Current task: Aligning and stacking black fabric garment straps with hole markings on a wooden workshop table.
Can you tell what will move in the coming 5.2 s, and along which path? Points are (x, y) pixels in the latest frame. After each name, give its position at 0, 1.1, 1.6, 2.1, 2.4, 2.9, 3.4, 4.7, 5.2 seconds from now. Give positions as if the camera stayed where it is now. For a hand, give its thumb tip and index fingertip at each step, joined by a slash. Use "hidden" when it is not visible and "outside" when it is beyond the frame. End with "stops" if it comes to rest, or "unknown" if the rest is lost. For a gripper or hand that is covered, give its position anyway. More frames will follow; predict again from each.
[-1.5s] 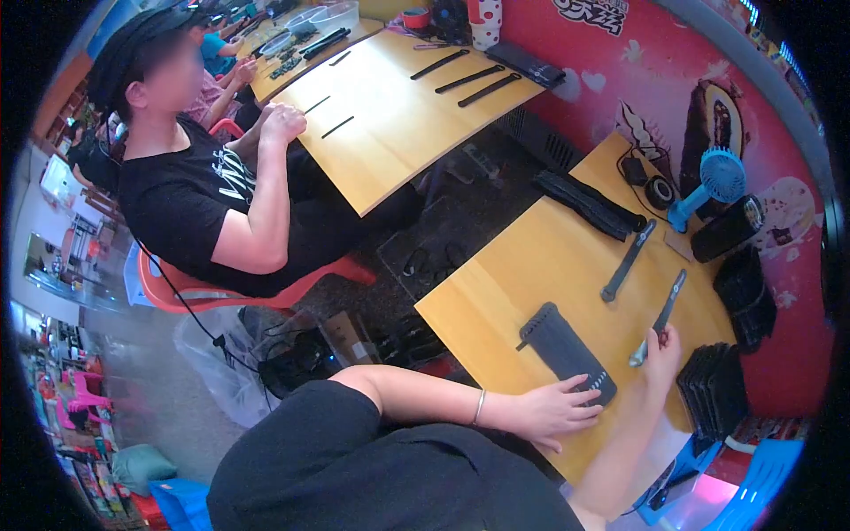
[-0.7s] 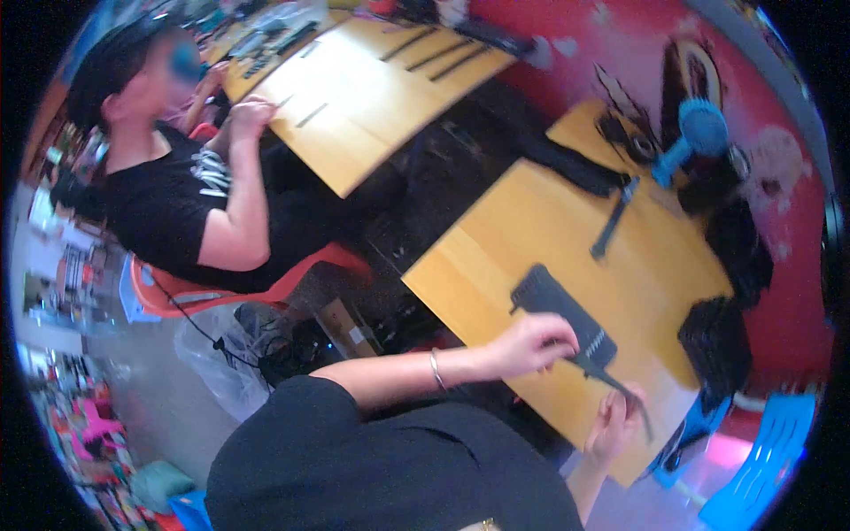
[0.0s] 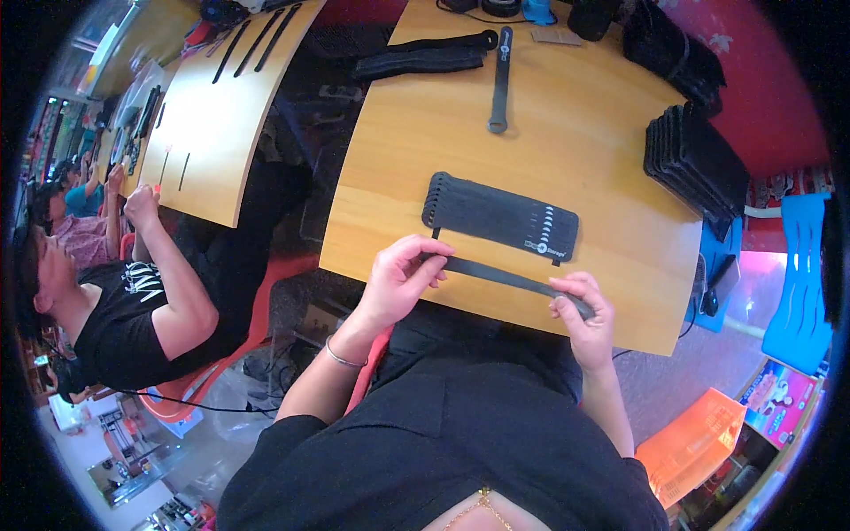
black strap with white logo: (502, 276) (495, 239) stops
left hand: (445, 258)/(453, 249) (427, 220)/(428, 213) (425, 219)/(423, 215) stops
right hand: (562, 295)/(557, 284) (573, 269)/(573, 259) (572, 266)/(574, 257) (570, 265)/(578, 258) (568, 264)/(578, 257) (567, 259)/(581, 251) (568, 258)/(587, 245) (569, 256)/(584, 246) (569, 256)/(582, 252)

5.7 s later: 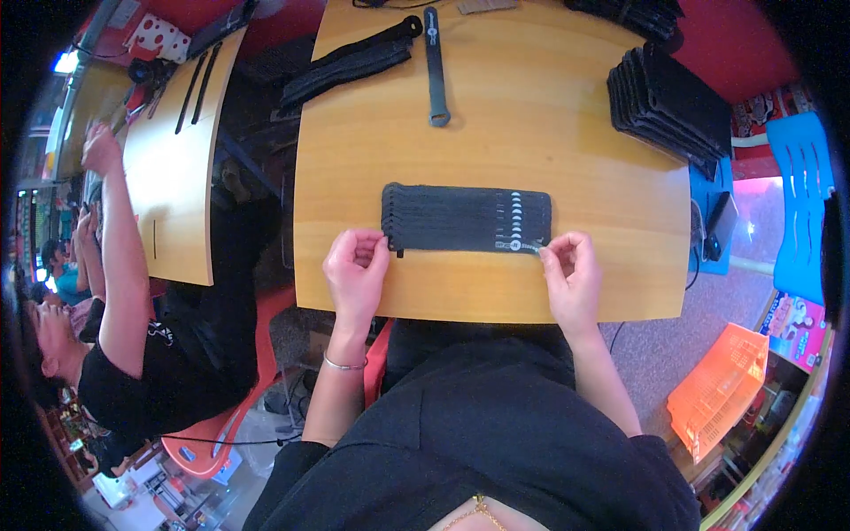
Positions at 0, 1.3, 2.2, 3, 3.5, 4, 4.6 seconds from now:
right hand: (545, 246)/(558, 239) (532, 265)/(546, 258) (540, 242)/(551, 237) (544, 241)/(554, 237) (561, 234)/(564, 232) (568, 235)/(568, 232) (559, 237)/(564, 230)

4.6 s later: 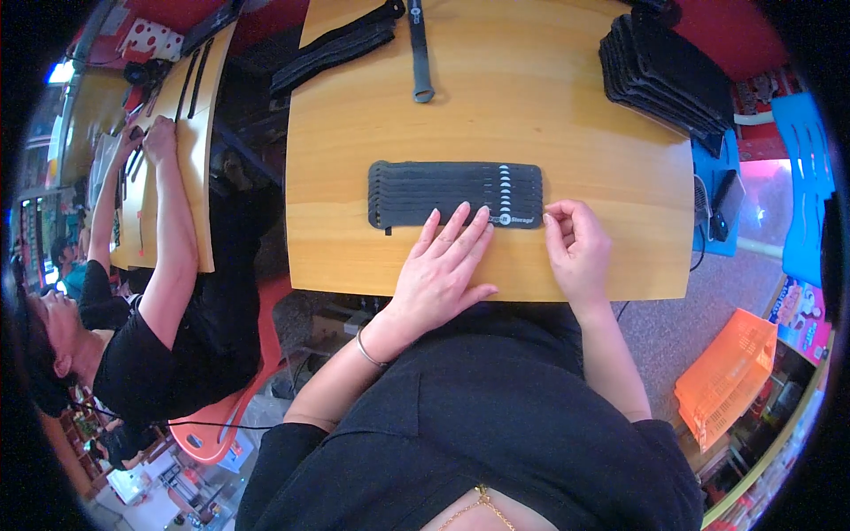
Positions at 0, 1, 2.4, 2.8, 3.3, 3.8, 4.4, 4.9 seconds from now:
black strap with white logo: (420, 45) (420, 45) (472, 244) (459, 238) (458, 236) (457, 262) (484, 97) (485, 92)
left hand: (497, 286)/(491, 222) (456, 111)/(432, 92) (399, 249)/(401, 239) (381, 237)/(387, 226) (380, 234)/(379, 224) (383, 262)/(392, 248) (415, 168)/(406, 144) (519, 225)/(526, 202)
right hand: (554, 214)/(558, 206) (576, 212)/(584, 196) (549, 241)/(547, 226) (550, 241)/(545, 229) (545, 239)/(549, 228) (549, 259)/(548, 247) (556, 114)/(555, 105) (542, 220)/(550, 202)

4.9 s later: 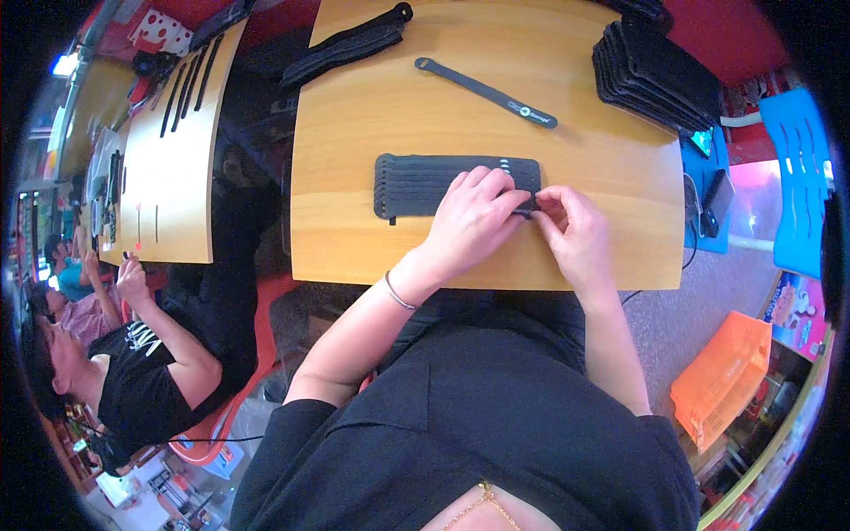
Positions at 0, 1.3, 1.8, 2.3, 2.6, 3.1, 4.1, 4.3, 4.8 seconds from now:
black strap with white logo: (449, 208) (451, 210) (444, 211) (446, 210) (416, 207) (215, 308) (416, 270) (445, 269) (455, 235)
left hand: (518, 216)/(526, 194) (513, 217)/(524, 198) (502, 220)/(510, 202) (492, 209)/(484, 211) (348, 203)/(356, 189) (175, 273)/(184, 281) (420, 277)/(409, 265) (413, 279)/(405, 264) (379, 227)/(377, 219)
right hand: (540, 212)/(548, 194) (532, 211)/(541, 196) (511, 218)/(516, 203) (499, 177)/(493, 137) (498, 179)/(495, 140) (503, 177)/(500, 138) (433, 282)/(420, 252) (513, 258)/(508, 251) (542, 237)/(541, 229)

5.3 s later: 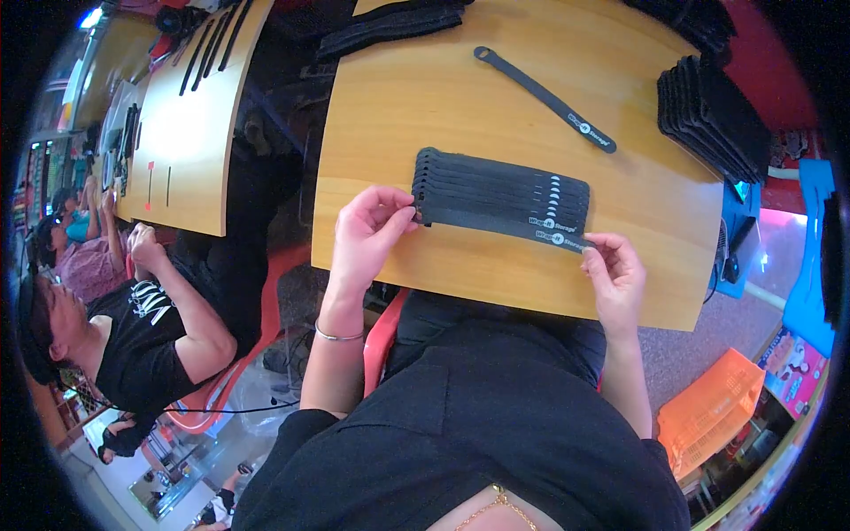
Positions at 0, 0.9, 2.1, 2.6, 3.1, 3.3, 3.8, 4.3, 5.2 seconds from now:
right hand: (588, 248)/(591, 235) (582, 241)/(591, 230) (580, 238)/(593, 232) (576, 237)/(587, 235) (576, 236)/(587, 234) (576, 236)/(587, 234) (574, 235)/(587, 233) (577, 235)/(588, 233) (579, 241)/(586, 228)

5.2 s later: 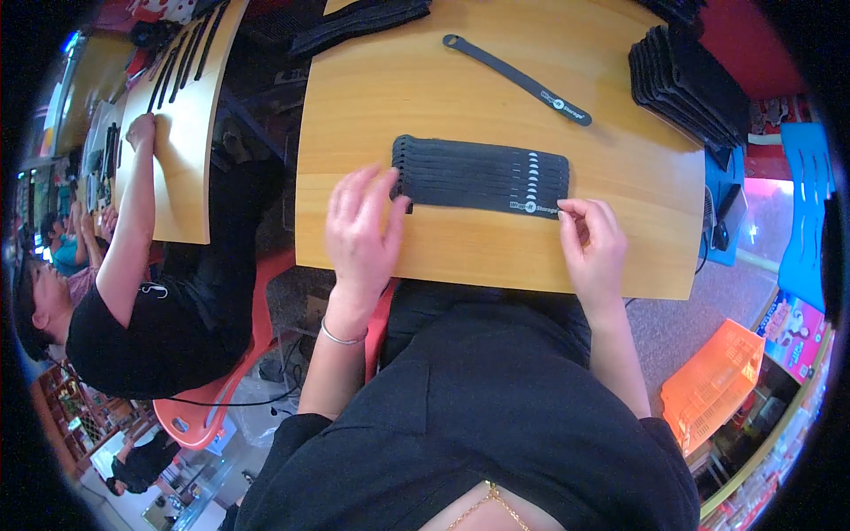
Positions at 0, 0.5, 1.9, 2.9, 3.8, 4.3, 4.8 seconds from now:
black strap with white logo: (519, 78) (519, 78) (476, 228) (481, 206) stops
left hand: (403, 198)/(392, 173) (489, 269)/(476, 194) (401, 217)/(401, 205) (396, 199)/(394, 194) stops
right hand: (564, 216)/(570, 202) (503, 268)/(507, 205) (560, 240)/(559, 229) (575, 219)/(576, 210) (570, 216)/(592, 205) (567, 212)/(586, 205) (565, 214)/(584, 208)

